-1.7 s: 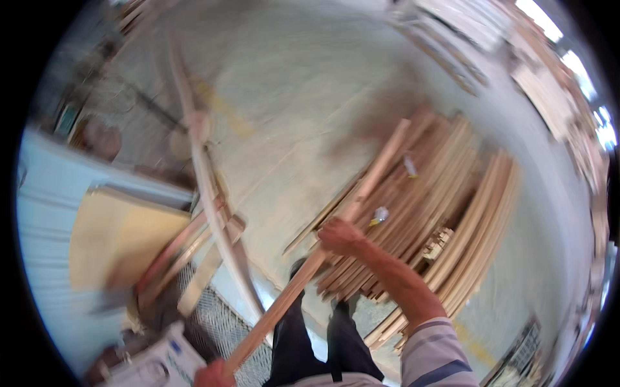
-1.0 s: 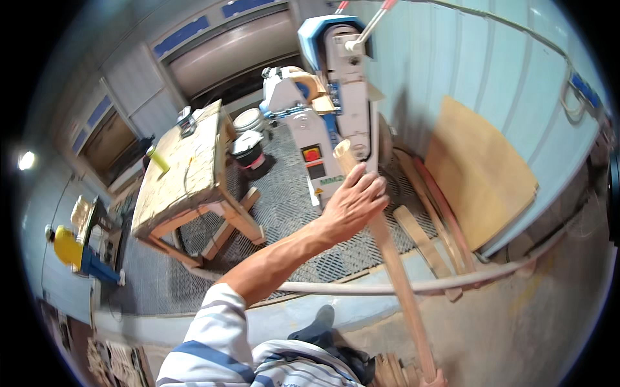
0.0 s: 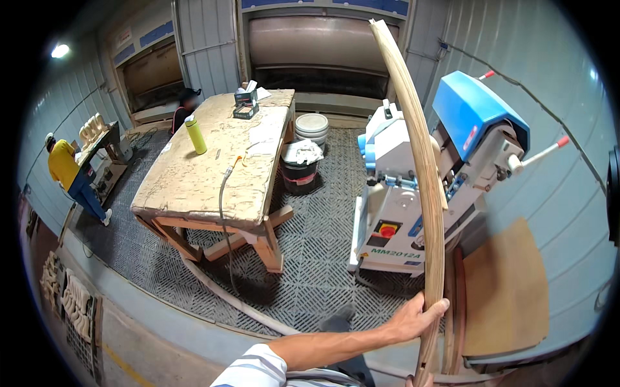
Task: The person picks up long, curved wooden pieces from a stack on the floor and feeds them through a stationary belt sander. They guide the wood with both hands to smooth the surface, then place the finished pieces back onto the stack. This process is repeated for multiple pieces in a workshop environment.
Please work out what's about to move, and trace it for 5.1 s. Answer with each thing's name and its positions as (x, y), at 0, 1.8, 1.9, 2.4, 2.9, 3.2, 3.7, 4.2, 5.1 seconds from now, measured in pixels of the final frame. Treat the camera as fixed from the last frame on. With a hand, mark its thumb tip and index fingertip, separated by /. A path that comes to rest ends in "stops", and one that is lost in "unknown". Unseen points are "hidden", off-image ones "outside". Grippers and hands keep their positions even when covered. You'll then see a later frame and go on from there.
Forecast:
long curved wooden piece: (432, 213) (463, 225) (460, 226) (440, 266) (442, 272) (442, 273) (442, 271) (440, 272) (437, 260)
sander's hinged feed-wheel assembly: (390, 143) (392, 158) (394, 158) (383, 161) (383, 159) (385, 158) (388, 159) stops
left hand: (447, 303)/(437, 307) (419, 141)/(410, 142) (412, 142)/(405, 143) (385, 140)/(380, 139) (386, 139)/(384, 138) (391, 138)/(389, 137) (408, 137)/(403, 136) (417, 141)/(409, 138) (415, 144)/(409, 140)
right hand: (411, 377)/(427, 368) (421, 362)/(428, 370) (428, 363)/(432, 371) outside outside outside outside outside outside

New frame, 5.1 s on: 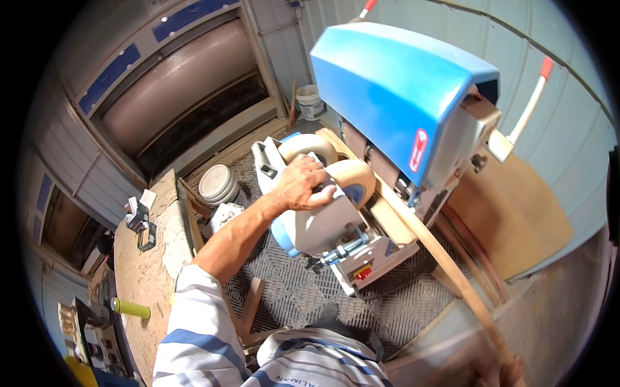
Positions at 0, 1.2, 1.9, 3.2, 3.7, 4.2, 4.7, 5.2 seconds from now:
long curved wooden piece: (428, 240) (435, 251) (437, 254) (434, 253) (428, 231) (426, 230) (423, 228) (430, 240)
right hand: (503, 362)/(513, 359) (508, 358)/(511, 358) (506, 356)/(513, 351) (508, 352)/(510, 353) (508, 349)/(516, 349) (507, 352)/(514, 349) (508, 342)/(515, 339) (504, 345)/(509, 341)

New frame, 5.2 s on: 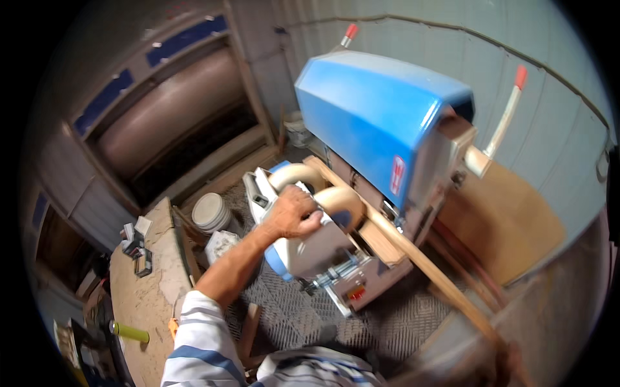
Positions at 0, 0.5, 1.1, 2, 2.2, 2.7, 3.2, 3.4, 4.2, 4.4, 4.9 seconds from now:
long curved wooden piece: (418, 257) (423, 270) (422, 268) (434, 285) (443, 295) (446, 299) (438, 288) (419, 271) (422, 271) (433, 285) (434, 287)
sander's hinged feed-wheel assembly: (304, 223) (306, 224) (308, 225) (307, 222) (310, 225) (310, 221) (313, 222) (306, 224) (309, 223) (317, 226) (309, 222)
left hand: (313, 217)/(304, 215) (314, 216)/(301, 213) (314, 216)/(304, 211) (307, 209)/(303, 207) (292, 204)/(287, 201) (293, 199)/(286, 195) (308, 208)/(304, 207) (307, 212)/(300, 209) (312, 212)/(305, 211) (310, 211)/(305, 210) (300, 206)/(296, 206)
right hand: (503, 347)/(508, 343) (501, 352)/(504, 350) (501, 348)/(504, 348) (494, 347)/(499, 341) (492, 344)/(498, 339) (490, 349)/(497, 344) (494, 353)/(504, 343) (493, 348)/(499, 343) stops

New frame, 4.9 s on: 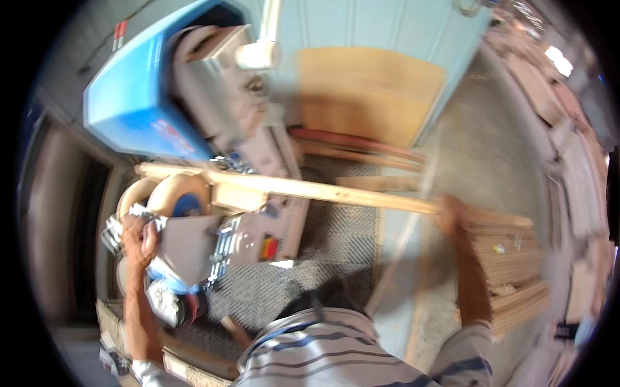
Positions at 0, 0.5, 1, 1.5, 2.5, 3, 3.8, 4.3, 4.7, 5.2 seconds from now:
long curved wooden piece: (334, 193) (303, 184) (299, 183) (335, 193) (295, 183) (325, 188) (302, 187) (331, 192) (302, 187) (310, 190)
left hand: (151, 223)/(148, 225) (159, 224)/(154, 225) (160, 223)/(150, 230) (149, 223)/(146, 224) (162, 224)/(155, 227) (158, 225)/(153, 224) (160, 229)/(146, 230) (147, 226)/(139, 215) (160, 226)/(148, 227) (156, 228)/(150, 225)
right hand: (437, 212)/(439, 202) (437, 204)/(441, 202) (435, 207)/(439, 201) (428, 210)/(432, 202) (434, 207)/(437, 201) (427, 212)/(430, 200) (423, 208)/(428, 201) (423, 209)/(425, 201) stops

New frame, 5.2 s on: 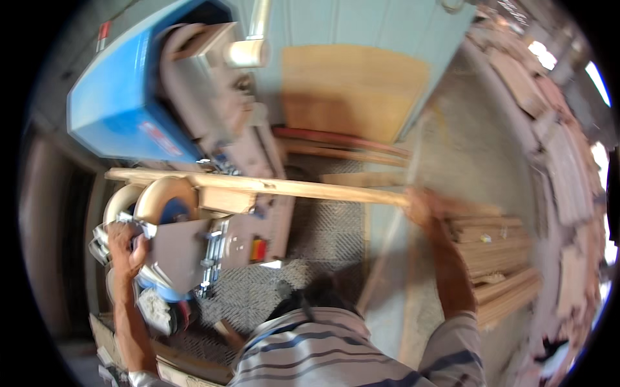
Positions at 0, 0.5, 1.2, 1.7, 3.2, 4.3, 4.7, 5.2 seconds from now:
long curved wooden piece: (295, 189) (297, 188) (268, 183) (263, 182) (259, 182) (300, 190) stops

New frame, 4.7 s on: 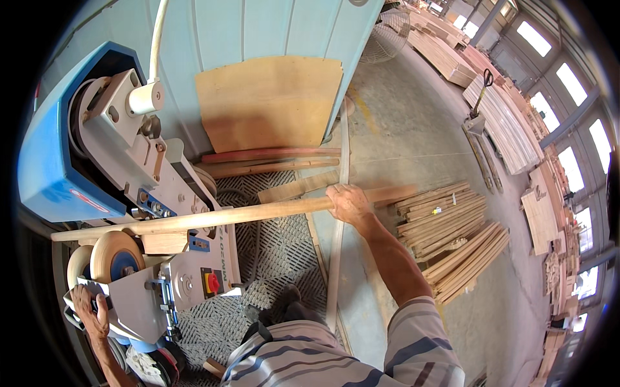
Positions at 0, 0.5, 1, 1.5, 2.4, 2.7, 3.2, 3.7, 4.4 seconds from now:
long curved wooden piece: (231, 216) (228, 216) (226, 216) (204, 217) (198, 217) (183, 218) (169, 216) (157, 219) (137, 219)
sander's hinged feed-wheel assembly: (114, 289) (113, 290) (114, 290) (113, 293) (112, 293) (108, 299) (112, 307) stops
left hand: (97, 295)/(89, 295) (96, 294)/(89, 299) (96, 294)/(88, 297) (106, 295)/(98, 295) (106, 298)/(98, 297) (108, 297)/(98, 301) (116, 324)/(112, 333) (125, 337)/(120, 345) (121, 328)/(117, 336)
right hand: (333, 207)/(333, 197) (332, 208)/(332, 197) (330, 209)/(331, 197) (338, 206)/(340, 197) (334, 204)/(334, 195) (331, 203)/(332, 195) (330, 201)/(335, 197) (296, 210)/(295, 201) (309, 212)/(306, 199)

